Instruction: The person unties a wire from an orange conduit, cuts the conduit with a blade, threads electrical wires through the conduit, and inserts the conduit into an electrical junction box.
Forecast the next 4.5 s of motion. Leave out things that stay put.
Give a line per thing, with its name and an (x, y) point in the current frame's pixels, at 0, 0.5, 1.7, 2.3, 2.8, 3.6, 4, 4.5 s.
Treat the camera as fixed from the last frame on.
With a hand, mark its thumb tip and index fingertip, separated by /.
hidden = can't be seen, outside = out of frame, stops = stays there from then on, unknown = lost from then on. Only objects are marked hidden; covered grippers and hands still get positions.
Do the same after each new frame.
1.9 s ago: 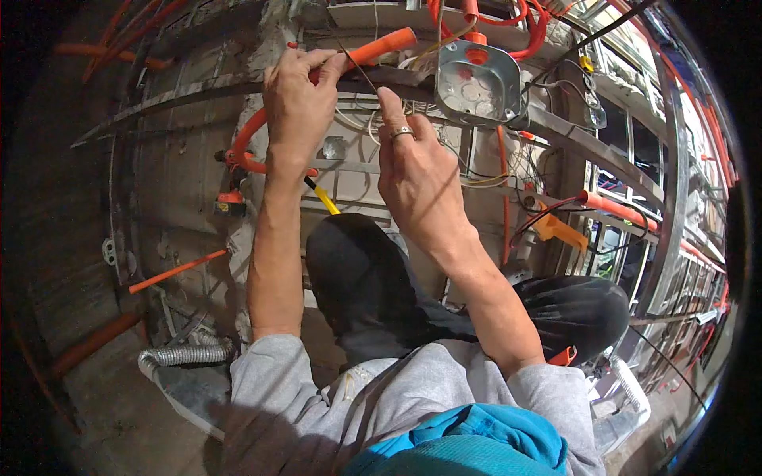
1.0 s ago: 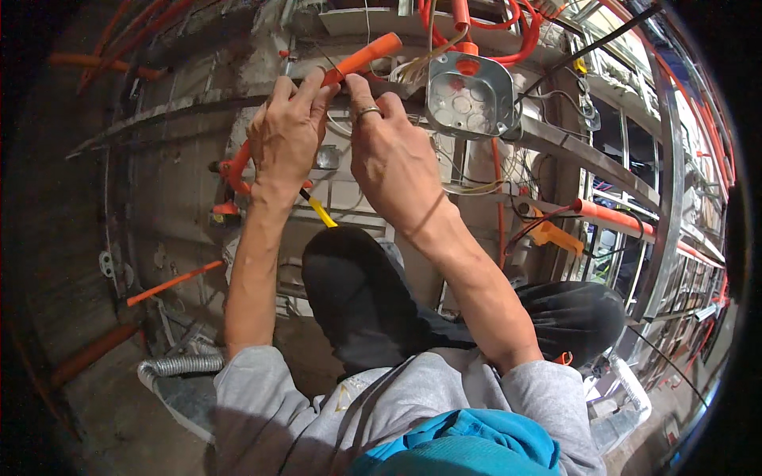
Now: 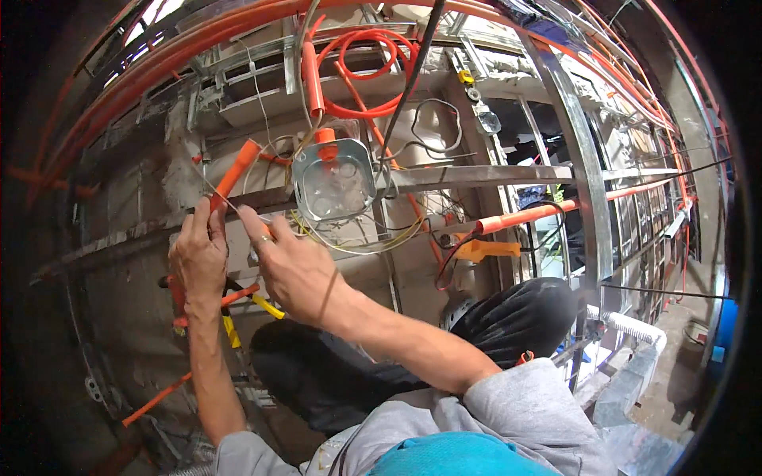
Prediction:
bent orange conduit: (218, 199) (214, 199) (221, 198) (217, 202) (229, 182) (223, 196) stops
saw blade with orange handle: (230, 205) (215, 192) (244, 214) (236, 214) (213, 183) (246, 215) (226, 200) (232, 206)
right hand: (271, 261)/(254, 205) (252, 249)/(236, 196) (286, 266)/(266, 214) (275, 267)/(260, 220) (249, 235)/(234, 187) (289, 265)/(271, 217) (256, 235)/(245, 203) (266, 245)/(254, 208)

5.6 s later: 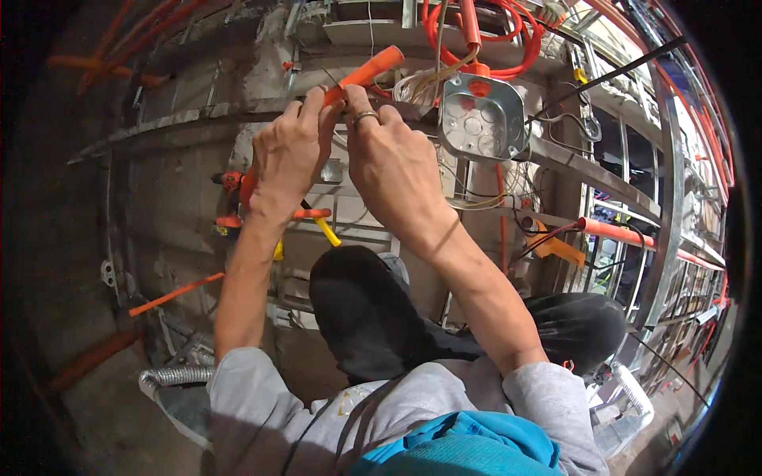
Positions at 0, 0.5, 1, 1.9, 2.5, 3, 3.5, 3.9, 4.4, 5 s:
saw blade with orange handle: (337, 82) (341, 83) (351, 93) (349, 85) (372, 116) (343, 84) (334, 86) (347, 94) (337, 78) (334, 77)
right hand: (364, 135)/(363, 95) (371, 141)/(366, 96) (376, 152)/(377, 109) (372, 143)/(375, 96) (395, 166)/(395, 129) (372, 136)/(367, 98) (361, 135)/(355, 95) (370, 148)/(370, 109) (358, 123)/(357, 83) (358, 125)/(355, 81)

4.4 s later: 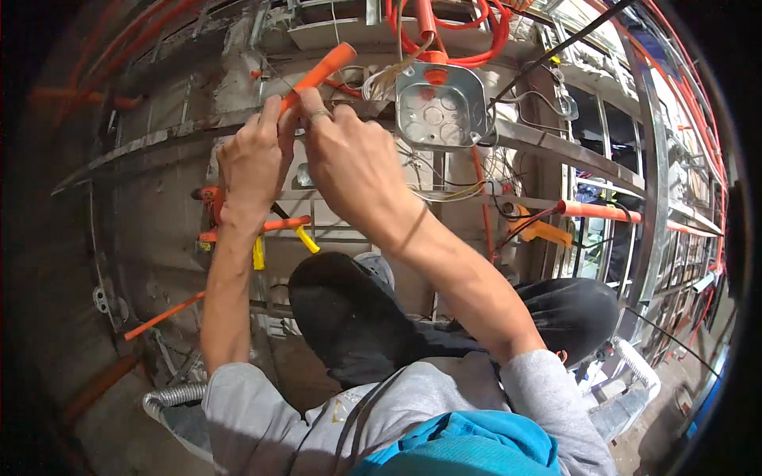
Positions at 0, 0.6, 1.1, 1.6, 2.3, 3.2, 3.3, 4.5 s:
saw blade with orange handle: (293, 89) (290, 88) (306, 109) (319, 122) (291, 93) (307, 109) (309, 123) (297, 101)
right hand: (318, 131)/(314, 92) (318, 133)/(311, 90) (342, 169)/(336, 130) (349, 180)/(343, 139) (315, 139)/(310, 92) (332, 157)/(325, 111) (339, 168)/(332, 120) (333, 156)/(327, 118)

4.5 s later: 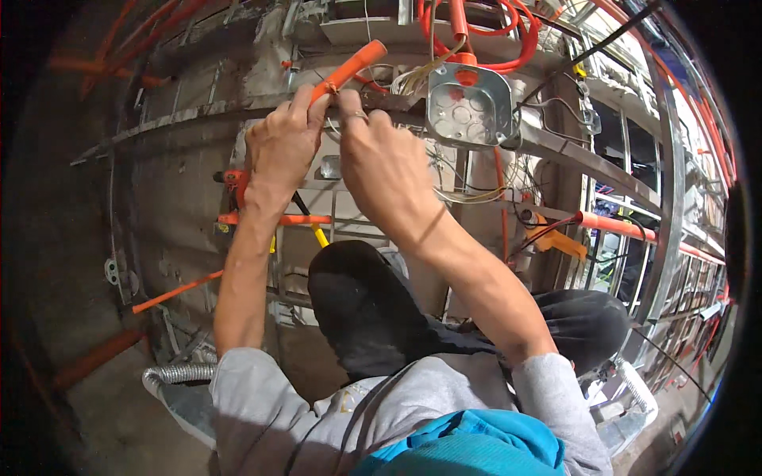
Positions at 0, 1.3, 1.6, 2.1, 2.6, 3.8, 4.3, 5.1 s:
bent orange conduit: (319, 90) (322, 98) (319, 88) (332, 99) (321, 89) (323, 90) (323, 89) (311, 93)
saw blade with orange handle: (333, 88) (340, 101) (332, 85) (347, 99) (342, 94) (344, 96) (338, 90) (336, 95)
right hand: (365, 144)/(362, 107) (363, 154)/(363, 119) (354, 138)/(353, 102) (363, 141)/(364, 108) (369, 153)/(371, 119) (363, 149)/(364, 121) (358, 140)/(360, 112) (347, 146)/(357, 113)

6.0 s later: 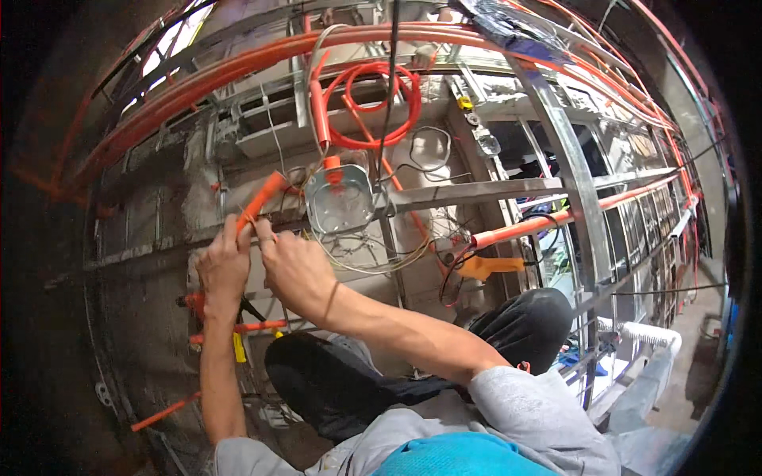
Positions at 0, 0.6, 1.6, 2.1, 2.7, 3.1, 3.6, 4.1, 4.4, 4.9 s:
right hand: (278, 258)/(272, 222) (284, 260)/(277, 213) (264, 246)/(268, 229) (262, 243)/(265, 225) (264, 244)/(266, 224) (265, 245)/(267, 226) (275, 258)/(273, 227) (282, 259)/(279, 229) (286, 263)/(282, 235) (282, 253)/(280, 230)

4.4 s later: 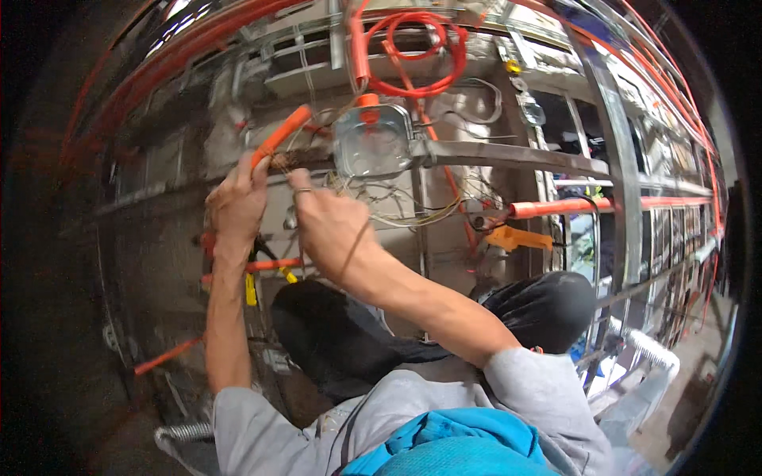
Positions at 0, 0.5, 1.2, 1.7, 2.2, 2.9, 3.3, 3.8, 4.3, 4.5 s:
bent orange conduit: (256, 159) (264, 153) (246, 300) (256, 314) (292, 187) (315, 161) stops
saw blade with orange handle: (282, 168) (282, 156) (310, 223) (422, 276) (477, 272) (504, 279) (494, 286) (494, 290) (481, 272) (471, 261)
short orange conduit piece: hidden hidden hidden hidden hidden hidden (358, 178) (357, 178) (342, 190) (332, 211)
left hand: (267, 157)/(256, 156) (275, 157)/(261, 156) (196, 226)/(198, 221) (171, 288)/(181, 278) (325, 187)/(321, 180) (371, 191)/(368, 181) (370, 191)/(365, 182) (369, 189)/(364, 181) (351, 192)/(348, 183) (335, 212)/(334, 201)
right hand: (308, 207)/(307, 176) (305, 196)/(305, 171) (338, 234)/(326, 213) (457, 284)/(454, 272) (504, 277)/(505, 269) (516, 284)/(512, 277) (516, 294)/(512, 281) (515, 298)/(511, 287) (506, 286)/(498, 276) (504, 277)/(484, 261)

